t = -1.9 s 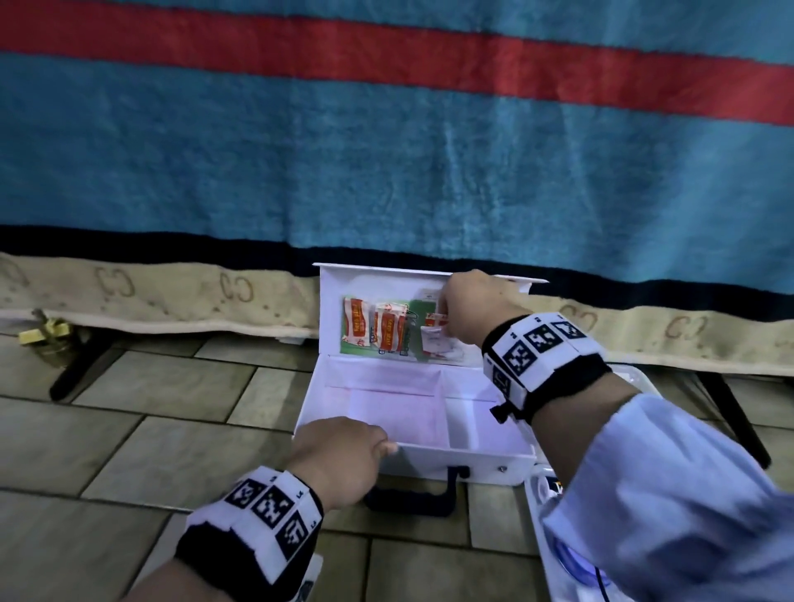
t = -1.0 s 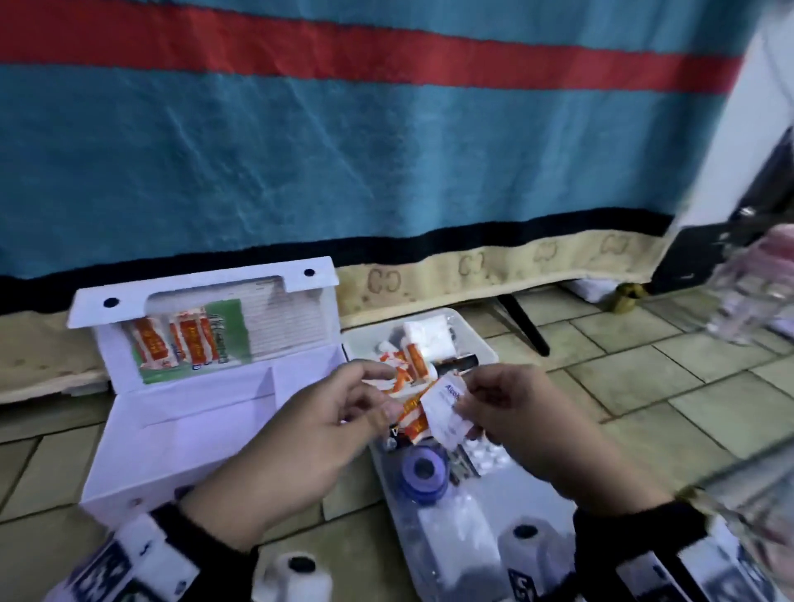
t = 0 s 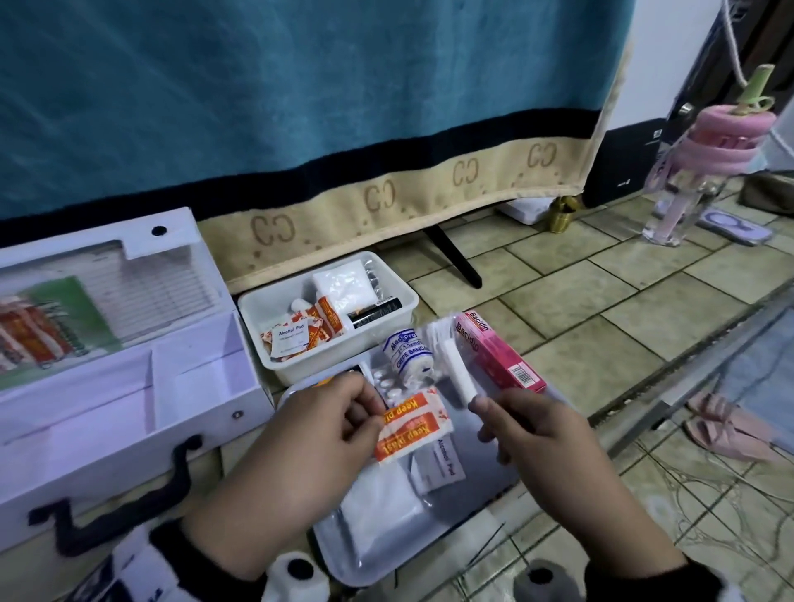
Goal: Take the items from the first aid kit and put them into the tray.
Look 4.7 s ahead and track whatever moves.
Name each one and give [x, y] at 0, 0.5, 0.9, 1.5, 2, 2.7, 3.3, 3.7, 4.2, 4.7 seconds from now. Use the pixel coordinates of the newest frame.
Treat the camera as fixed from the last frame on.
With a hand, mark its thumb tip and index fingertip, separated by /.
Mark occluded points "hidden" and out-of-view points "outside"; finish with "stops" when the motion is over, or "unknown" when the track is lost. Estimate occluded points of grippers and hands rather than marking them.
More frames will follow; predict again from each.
orange plaster strip: [411, 425] [494, 433] [470, 434] hidden hidden hidden hidden hidden hidden hidden
orange plaster strip: [34, 333] [34, 333] [34, 333] [34, 333] [34, 333] [31, 338] outside [220, 237] [494, 430] [487, 434]
orange plaster strip: outside outside outside outside outside outside outside [38, 270] [341, 346] [387, 379]
left hand: [384, 409]/[384, 414] [419, 424]/[421, 424] [328, 412]/[324, 415] [6, 431]/outside outside outside outside outside [318, 348]/[329, 331] [406, 383]/[398, 367]
right hand: [471, 399]/[479, 431] [514, 414]/[518, 420] [453, 383]/[471, 400] [70, 356]/[94, 352] outside [27, 303]/[1, 300] [13, 255]/outside [216, 190]/[227, 187] [515, 415]/[529, 424] [513, 407]/[521, 415]

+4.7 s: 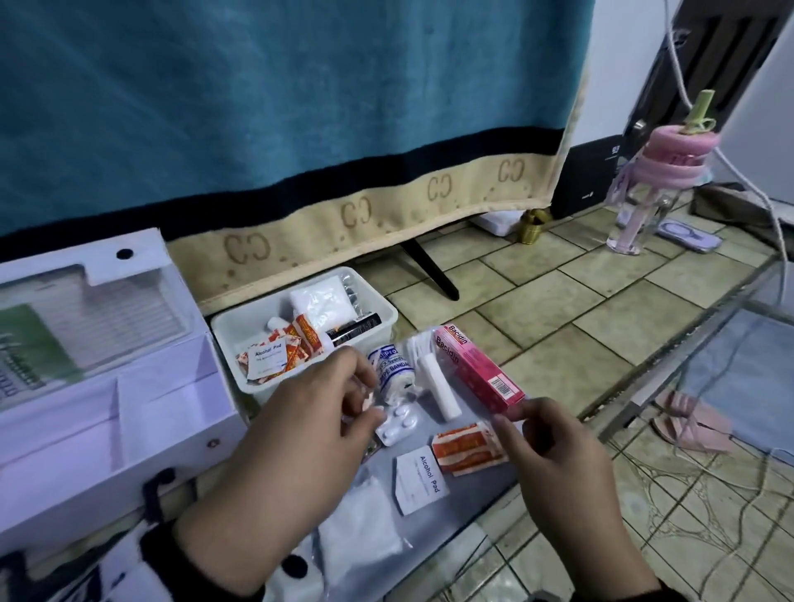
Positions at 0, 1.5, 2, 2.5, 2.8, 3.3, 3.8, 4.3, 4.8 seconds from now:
orange plaster strip: [370, 400] hidden hidden hidden hidden [438, 448] stops
green first aid guide: [27, 354] [27, 354] [27, 354] outside outside [320, 284] [369, 343] [416, 316] [507, 320]
white printed list card: [109, 315] [109, 315] [109, 315] outside outside [525, 301] [494, 336] [536, 340] [536, 340]
left hand: [389, 403]/[381, 389] outside outside outside outside [306, 302]/[304, 306] [348, 367]/[352, 365] [390, 347]/[390, 334] [332, 330]/[337, 320]
right hand: [494, 420]/[503, 428] [88, 383]/[111, 326] [49, 259]/[58, 259] [39, 250]/[10, 254] [86, 103]/[95, 92] [548, 290]/[546, 283] [499, 332]/[501, 316] [467, 295]/[456, 294] [516, 317]/[514, 316]

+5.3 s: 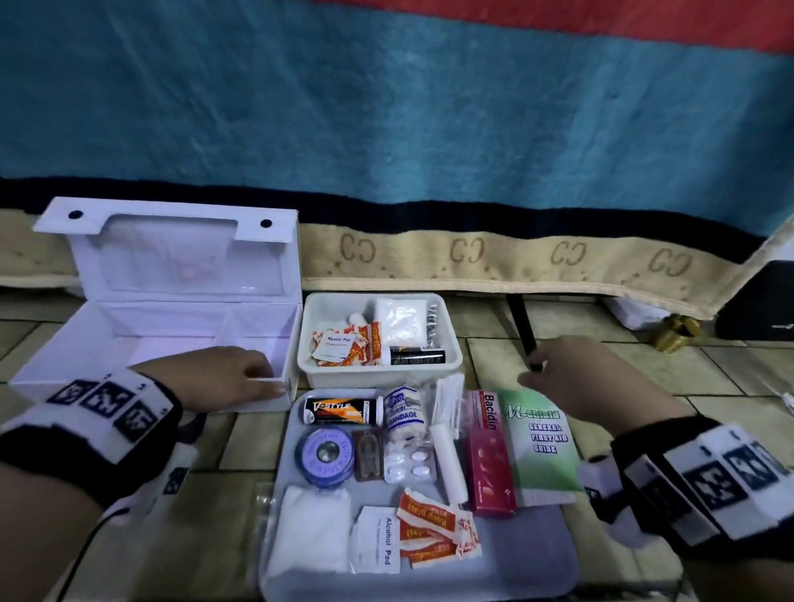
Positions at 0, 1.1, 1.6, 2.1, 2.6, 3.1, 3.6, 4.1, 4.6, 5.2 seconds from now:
black tube with white cap: [414, 356] [358, 383] [350, 430] [368, 455] stops
white gauze packet: [401, 321] [401, 321] [401, 321] [401, 321] [401, 321] [406, 343] [314, 476] [284, 521] [309, 515] [309, 515]
black tube with white cap: hidden hidden hidden hidden hidden hidden [393, 325] [393, 325] [397, 307] [400, 291]
left hand: [306, 390]/[267, 389] [289, 396]/[276, 379] stops
right hand: [516, 374]/[531, 362] [353, 391]/[383, 414] [351, 438]/[357, 443] [378, 431]/[378, 412] [363, 416]/[382, 405] [409, 351]/[411, 325] [333, 450]/[309, 443] [318, 527]/[293, 499] [370, 359]/[369, 343] [412, 310]/[423, 318]

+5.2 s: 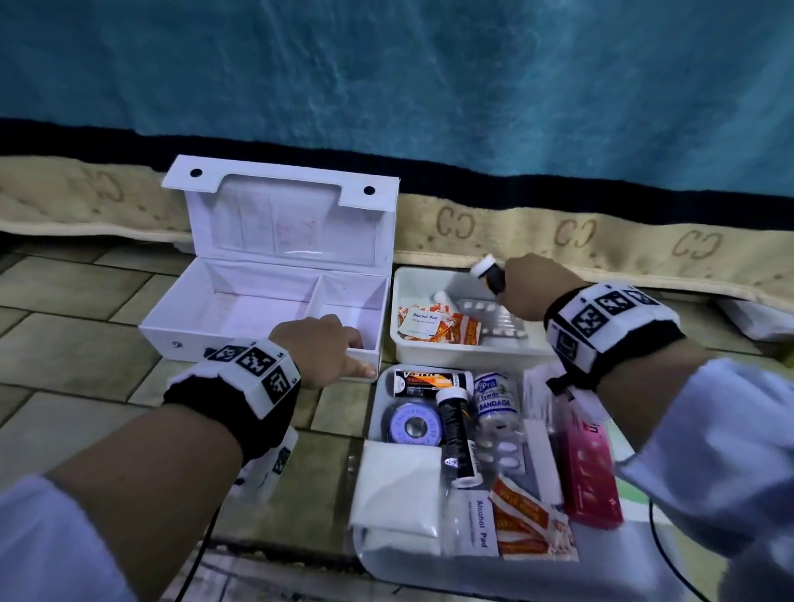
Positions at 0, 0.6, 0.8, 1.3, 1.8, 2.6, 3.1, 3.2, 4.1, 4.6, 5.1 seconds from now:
black tube with white cap: [489, 273] [472, 395] stops
silver pill blister packs: [491, 318] [491, 318] [491, 318] [488, 317] [564, 298] [573, 413] stops
white alcohol pad sachet: [421, 323] [421, 323] [421, 323] [421, 323] [421, 323] [421, 323] [421, 323] [416, 324] [449, 298] [499, 457] [466, 516]
right hand: [503, 294]/[515, 303] [452, 405]/[477, 369] [462, 391]/[489, 365] [520, 335]/[517, 343] [566, 283]/[570, 276] [545, 368]/[539, 362] [470, 307]/[445, 314] [452, 328]/[434, 334] [449, 300]/[446, 283] [526, 452]/[520, 459] outside/[489, 597]

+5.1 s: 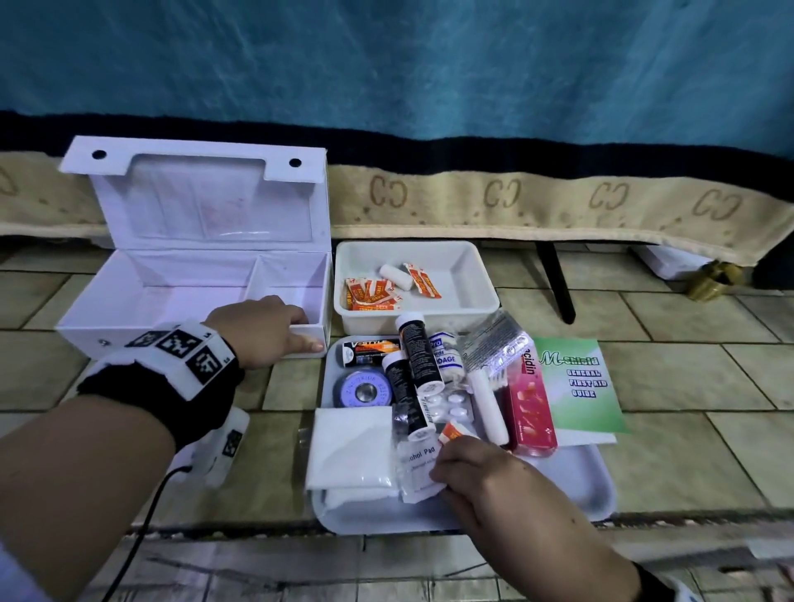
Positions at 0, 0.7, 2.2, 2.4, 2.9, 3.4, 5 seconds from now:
small white gauze roll: [396, 277] [396, 277] [451, 406] [448, 404] [448, 415] stops
orange plaster strip: hidden hidden [370, 294] [370, 294] [370, 294] [369, 293] [473, 467]
right hand: [461, 557]/[444, 532] [415, 271]/[408, 263] [471, 423]/[453, 427] [478, 421]/[457, 429] [481, 429]/[467, 434] [380, 274]/[376, 273] [465, 394]/[486, 389]

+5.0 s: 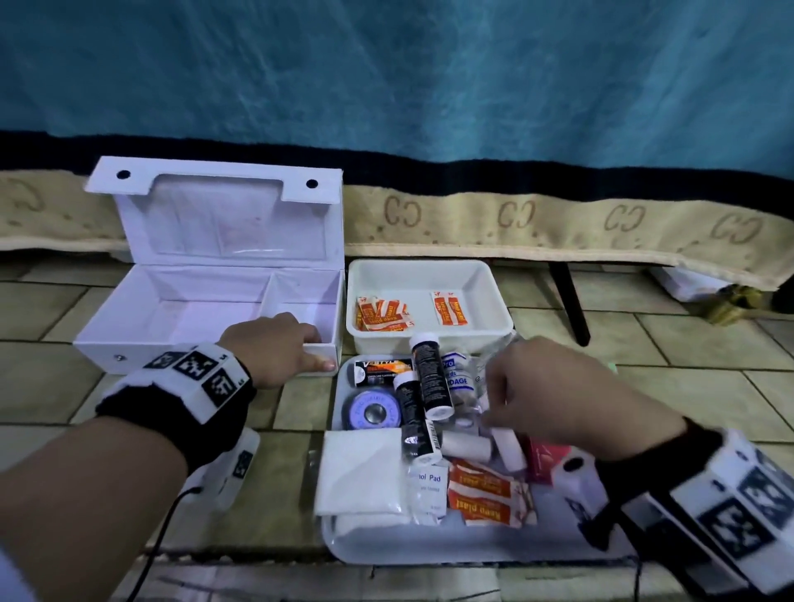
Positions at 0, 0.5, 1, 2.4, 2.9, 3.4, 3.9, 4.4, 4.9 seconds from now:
orange plaster strip: [386, 314] [386, 314] [386, 314] [386, 314] [381, 316] [384, 315] [408, 262] [562, 511] [546, 514]

